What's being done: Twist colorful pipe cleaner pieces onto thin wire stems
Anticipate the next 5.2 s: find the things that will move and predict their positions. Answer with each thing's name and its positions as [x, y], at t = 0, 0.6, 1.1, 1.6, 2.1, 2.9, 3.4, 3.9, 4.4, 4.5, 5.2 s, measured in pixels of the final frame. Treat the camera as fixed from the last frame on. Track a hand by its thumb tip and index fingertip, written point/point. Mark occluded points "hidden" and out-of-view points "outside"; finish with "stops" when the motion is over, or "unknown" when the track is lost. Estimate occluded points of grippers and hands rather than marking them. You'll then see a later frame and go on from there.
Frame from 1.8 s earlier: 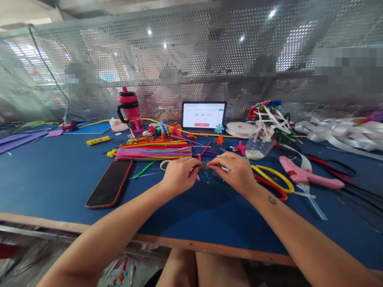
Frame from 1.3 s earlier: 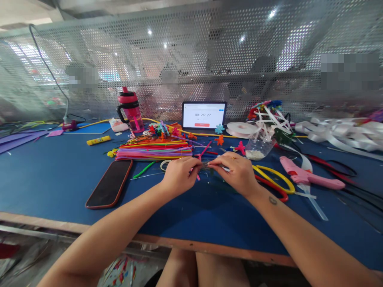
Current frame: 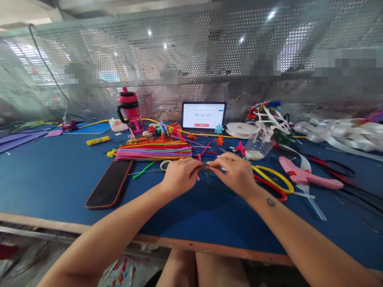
dark green floral tape strip: [213, 182] [213, 180] [213, 180] [212, 180] [211, 179] [210, 178] [210, 178] [218, 177] [222, 178] stops
left hand: [199, 168]/[203, 168] [196, 167]/[202, 167] [198, 167]/[203, 168] [199, 168]/[202, 168] [196, 168]/[199, 167] [198, 168]/[200, 166] [204, 171]/[203, 165] [161, 160]/[141, 160] [131, 175]/[109, 173] [130, 175]/[107, 174] [126, 174]/[108, 174]
right hand: [212, 166]/[212, 166] [210, 166]/[210, 167] [210, 166]/[212, 167] [211, 165]/[211, 167] [211, 165]/[209, 165] [211, 165]/[212, 166] [210, 165]/[213, 167] [215, 160]/[216, 161] [218, 157]/[218, 159] stops

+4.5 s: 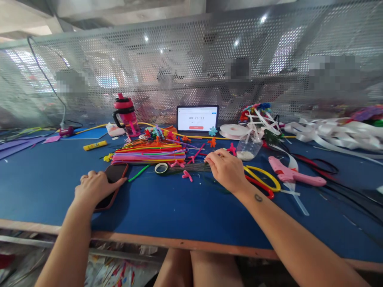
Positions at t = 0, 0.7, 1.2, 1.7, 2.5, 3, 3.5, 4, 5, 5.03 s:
left hand: [126, 178]/[103, 178] [122, 178]/[105, 177] [121, 178]/[101, 178] [121, 177]/[104, 178] [194, 162]/[197, 150] [194, 168]/[198, 166] [199, 174]/[197, 170] [198, 173]/[198, 168] [192, 164]/[195, 165] [192, 164]/[195, 165]
right hand: [208, 159]/[208, 160] [208, 158]/[209, 160] [209, 157]/[209, 159] [209, 157]/[209, 159] [206, 161]/[206, 162] [203, 166]/[204, 166] [201, 169]/[204, 171] [202, 167]/[206, 167] [205, 161]/[205, 160] [205, 162]/[205, 160]

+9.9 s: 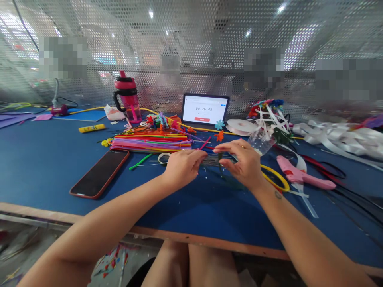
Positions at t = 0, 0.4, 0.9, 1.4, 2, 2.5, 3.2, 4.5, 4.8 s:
left hand: [201, 158]/[207, 157] [202, 157]/[207, 157] [201, 159]/[208, 157] [202, 158]/[207, 157] [209, 160]/[212, 155] [208, 160]/[216, 158] [204, 159]/[214, 157] [213, 167]/[213, 152] [215, 168]/[208, 159]
right hand: [217, 159]/[216, 149] [215, 157]/[214, 160] [216, 159]/[214, 152] [220, 153]/[218, 154] [215, 157]/[217, 158] [216, 159]/[214, 160] [229, 158]/[218, 150] [218, 160]/[219, 162] [218, 160]/[219, 160]

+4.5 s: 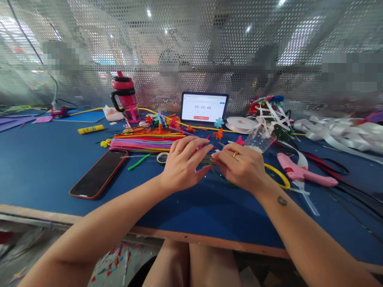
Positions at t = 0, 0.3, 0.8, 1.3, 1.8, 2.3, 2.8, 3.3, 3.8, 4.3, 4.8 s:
dark green floral tape strip: [220, 176] [218, 173] [213, 171] [210, 168] [209, 168] [207, 164] [205, 160] [206, 160] [206, 161] [207, 163] [208, 165]
left hand: [211, 166]/[211, 151] [213, 167]/[205, 157] [204, 161]/[208, 159] [200, 158]/[208, 151] [200, 158]/[210, 154] [200, 154]/[206, 151] [197, 156]/[204, 155] [198, 157]/[205, 153] [198, 154]/[207, 143] [200, 155]/[210, 151] [198, 155]/[208, 152]
right hand: [216, 159]/[217, 160] [216, 158]/[217, 159] [212, 158]/[214, 161] [210, 161]/[211, 166] [212, 158]/[210, 164] [213, 157]/[212, 165] [210, 163]/[212, 160] [213, 159]/[213, 161] [212, 158]/[212, 162] [211, 157]/[207, 163] [209, 157]/[205, 165]

